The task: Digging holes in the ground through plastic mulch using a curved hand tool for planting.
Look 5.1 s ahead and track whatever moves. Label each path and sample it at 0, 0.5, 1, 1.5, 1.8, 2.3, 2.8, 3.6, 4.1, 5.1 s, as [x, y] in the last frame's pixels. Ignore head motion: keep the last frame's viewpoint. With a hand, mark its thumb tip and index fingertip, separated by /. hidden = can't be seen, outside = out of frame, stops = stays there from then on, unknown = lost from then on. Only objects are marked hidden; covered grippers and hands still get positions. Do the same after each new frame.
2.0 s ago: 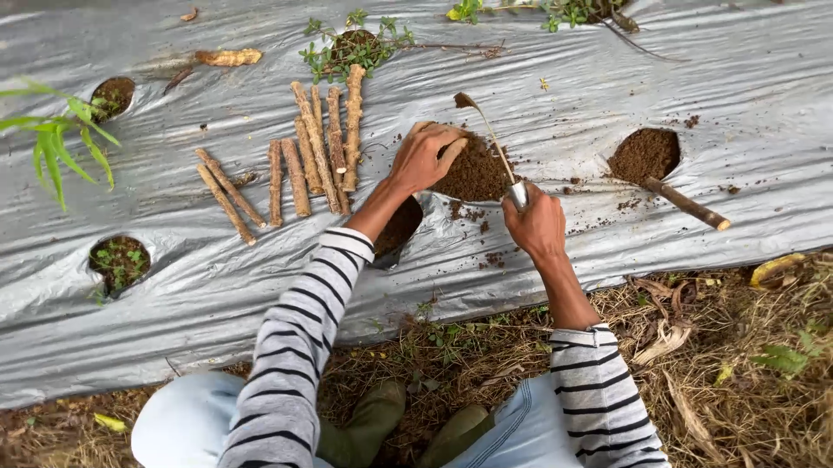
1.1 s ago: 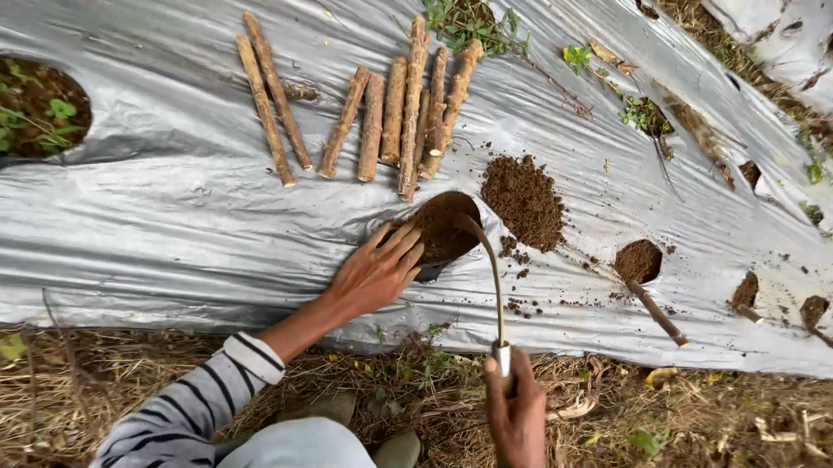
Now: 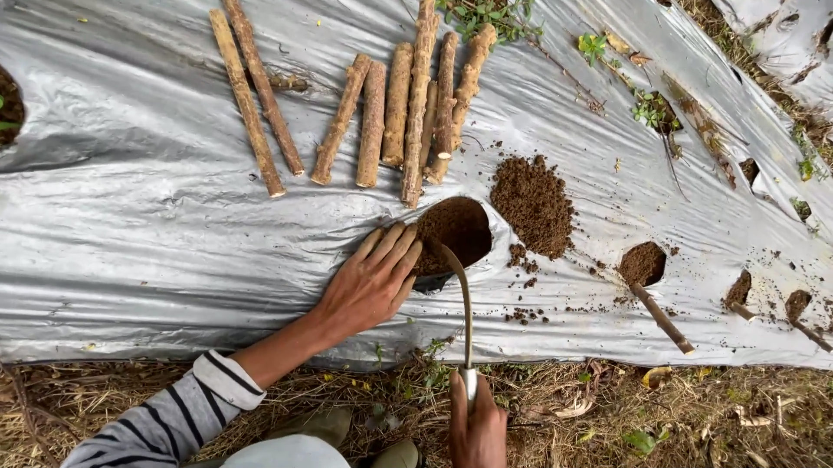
curved sickle with wooden handle: [469, 346] [464, 339] [475, 330] [497, 339] [473, 333] [466, 337] [440, 324] [448, 328] [434, 321] [445, 322]
left hand: [410, 281]/[414, 242] [411, 282]/[417, 246] [410, 281]/[414, 247] [410, 282]/[413, 246] [406, 281]/[411, 246] [398, 280]/[406, 247] [377, 285]/[392, 256] [389, 279]/[403, 258] [397, 279]/[407, 263] [383, 286]/[392, 273]
right hand: [459, 380]/[452, 393] [453, 369]/[441, 379] [448, 356]/[436, 359] [463, 369]/[452, 380] [445, 364]/[436, 373] [440, 371]/[430, 382] [436, 360]/[429, 374] [446, 356]/[439, 364] [415, 343]/[409, 357] [430, 348]/[423, 361]

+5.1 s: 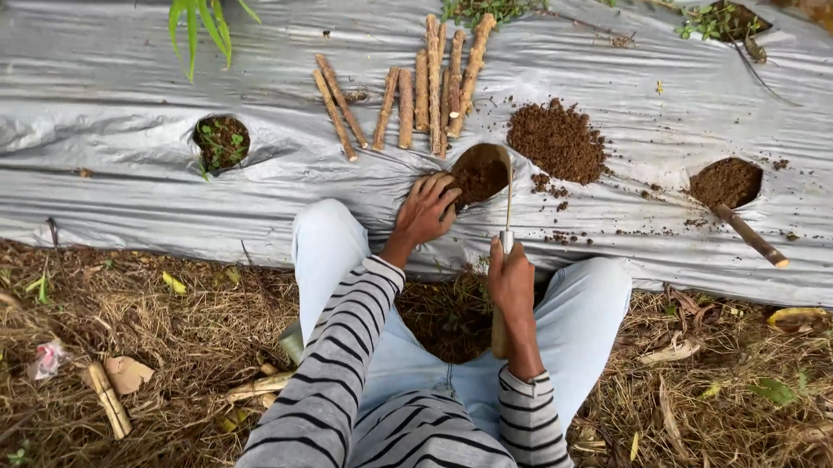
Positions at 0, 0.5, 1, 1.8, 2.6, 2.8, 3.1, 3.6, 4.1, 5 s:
curved sickle with wooden handle: [508, 221] [507, 219] [509, 220] [516, 225] [513, 236] [528, 238] [525, 226] [501, 219] [496, 222] [491, 222]
left hand: [454, 203]/[459, 192] [464, 204]/[472, 191] [478, 214]/[476, 204] [486, 214]/[482, 213] [460, 188]/[459, 181] [457, 185]/[456, 179] [453, 193]/[451, 191] [450, 197]/[450, 194] [447, 198]/[445, 193] [443, 202]/[443, 192]
right hand: [494, 240]/[499, 258] [494, 240]/[504, 253] [495, 239]/[503, 257] [502, 245]/[513, 254] [493, 254]/[498, 273] [502, 260]/[511, 285] [504, 248]/[516, 267] [485, 240]/[499, 249] [483, 243]/[494, 250] [474, 240]/[484, 248]

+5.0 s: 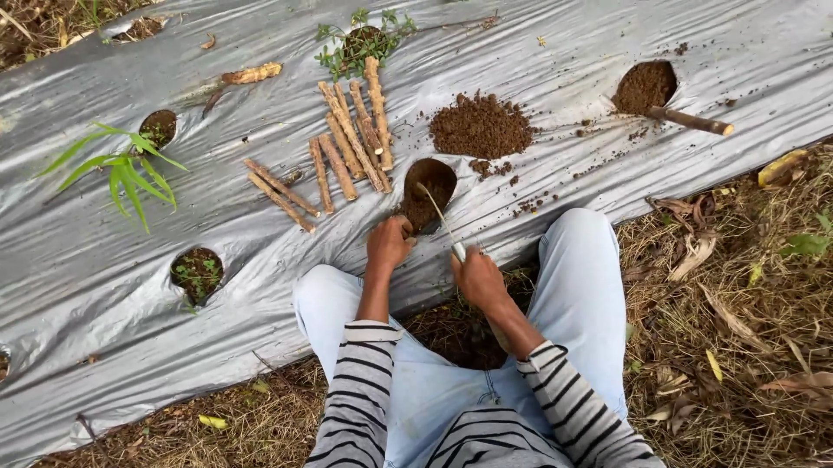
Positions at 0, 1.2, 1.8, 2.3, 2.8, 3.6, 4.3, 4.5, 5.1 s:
curved sickle with wooden handle: [454, 238] [455, 227] [442, 229] [443, 238] [444, 242] [428, 248] [443, 233] [444, 240] [455, 230]
left hand: [411, 240]/[407, 231] [408, 238]/[407, 229] [403, 229]/[402, 231] [406, 217]/[407, 226] [407, 221]/[407, 233] [408, 221]/[406, 227] [413, 230]/[413, 237] [416, 230]/[418, 234] [421, 232]/[421, 240]
right hand: [446, 259]/[461, 263] [448, 248]/[467, 253] [434, 245]/[462, 259] [430, 254]/[462, 269] [441, 264]/[463, 288] [419, 268]/[449, 280] [433, 258]/[465, 280] [433, 254]/[462, 274] [442, 253]/[479, 257]

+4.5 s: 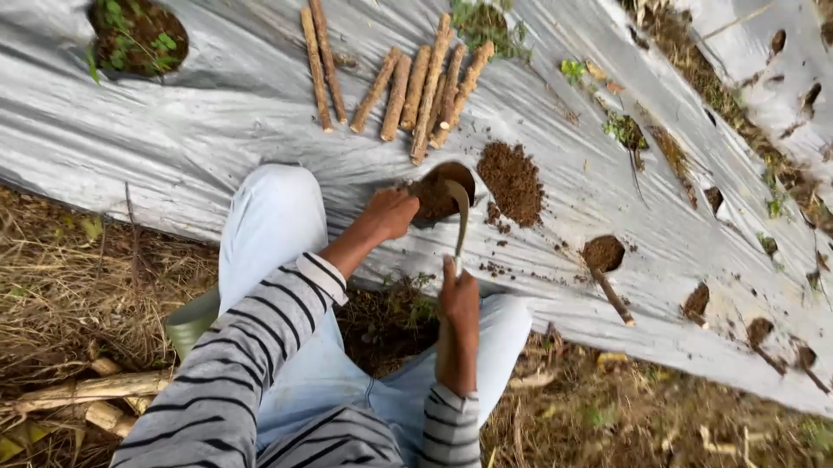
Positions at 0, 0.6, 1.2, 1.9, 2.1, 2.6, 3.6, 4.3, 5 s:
curved sickle with wooden handle: [459, 248] [468, 248] [478, 248] [461, 248] [481, 255] [524, 249] [528, 247] [525, 250] [510, 244]
left hand: [406, 208]/[406, 212] [409, 213]/[405, 219] [408, 215]/[407, 220] [403, 215]/[403, 218] [402, 216]/[403, 218] [437, 212]/[437, 204] [475, 193]/[460, 199] [518, 196]/[533, 180] [412, 208]/[408, 205]
right hand: [447, 252]/[442, 282] [452, 257]/[458, 278] [458, 263]/[466, 287] [446, 265]/[439, 285] [462, 269]/[448, 287] [503, 259]/[486, 274] [506, 251]/[501, 266] [504, 254]/[500, 273] [483, 253]/[483, 267]

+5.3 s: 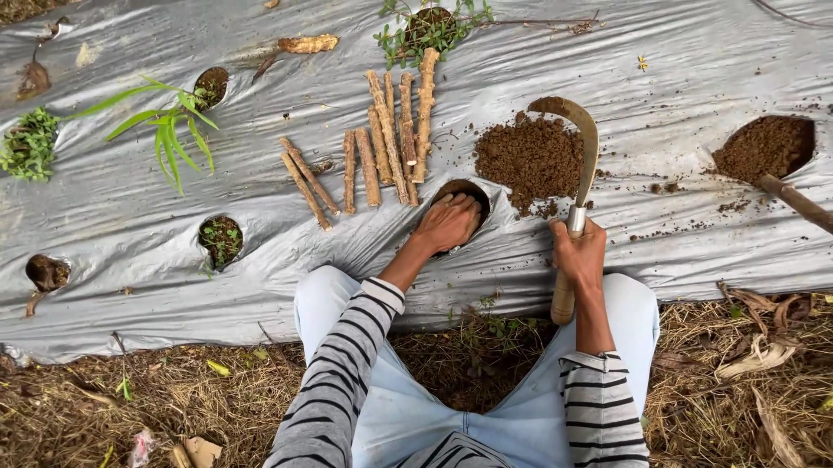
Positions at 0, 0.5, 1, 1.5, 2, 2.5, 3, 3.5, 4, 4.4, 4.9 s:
curved sickle with wooden handle: [582, 195] [572, 194] [573, 191] [574, 191] [560, 204] [561, 200] [568, 189] [593, 190] [617, 201] [586, 198] [581, 194]
left hand: [470, 219]/[468, 218] [474, 215]/[461, 222] [524, 169]/[515, 174] [534, 151]/[537, 118] [471, 220]/[475, 213] [465, 226]/[457, 233] [483, 193]/[466, 202] [549, 149]/[555, 126] [503, 163]/[507, 155] [439, 220]/[440, 216] [439, 218]/[441, 211]
right hand: [553, 224]/[559, 239] [545, 224]/[552, 238] [546, 222]/[553, 236] [546, 224]/[551, 238] [542, 235]/[545, 245] [542, 232]/[544, 242] [542, 224]/[546, 235] [557, 222]/[562, 235] [568, 227]/[573, 243] [549, 213]/[564, 229] [555, 213]/[582, 220]

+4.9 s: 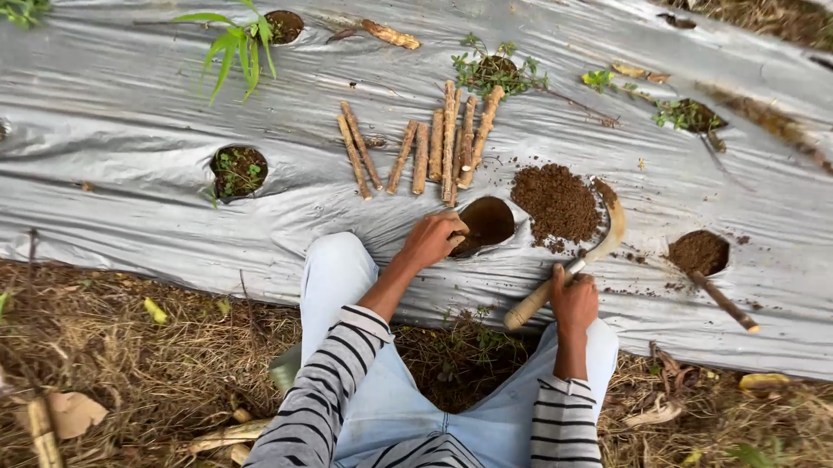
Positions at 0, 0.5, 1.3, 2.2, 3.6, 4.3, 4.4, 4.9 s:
curved sickle with wooden handle: [588, 257] [611, 255] [611, 255] [611, 255] [611, 255] [590, 249] [589, 249] [594, 260]
knobby cassava stem cutting: [482, 137] [482, 137] [503, 192] [496, 256] [508, 249] [491, 266] stops
left hand: [461, 238]/[464, 233] [463, 230]/[466, 225] [460, 235]/[459, 230] [474, 242]/[470, 234] [473, 254]/[470, 237] [524, 198]/[530, 184] [539, 206]/[553, 181] [494, 210]/[512, 211]
right hand: [556, 268]/[572, 281] [506, 210]/[513, 210] [502, 228]/[516, 230] [504, 280]/[532, 276] [505, 260]/[519, 244] [552, 272]/[571, 275] [551, 271]/[570, 276] [556, 276]/[575, 284]

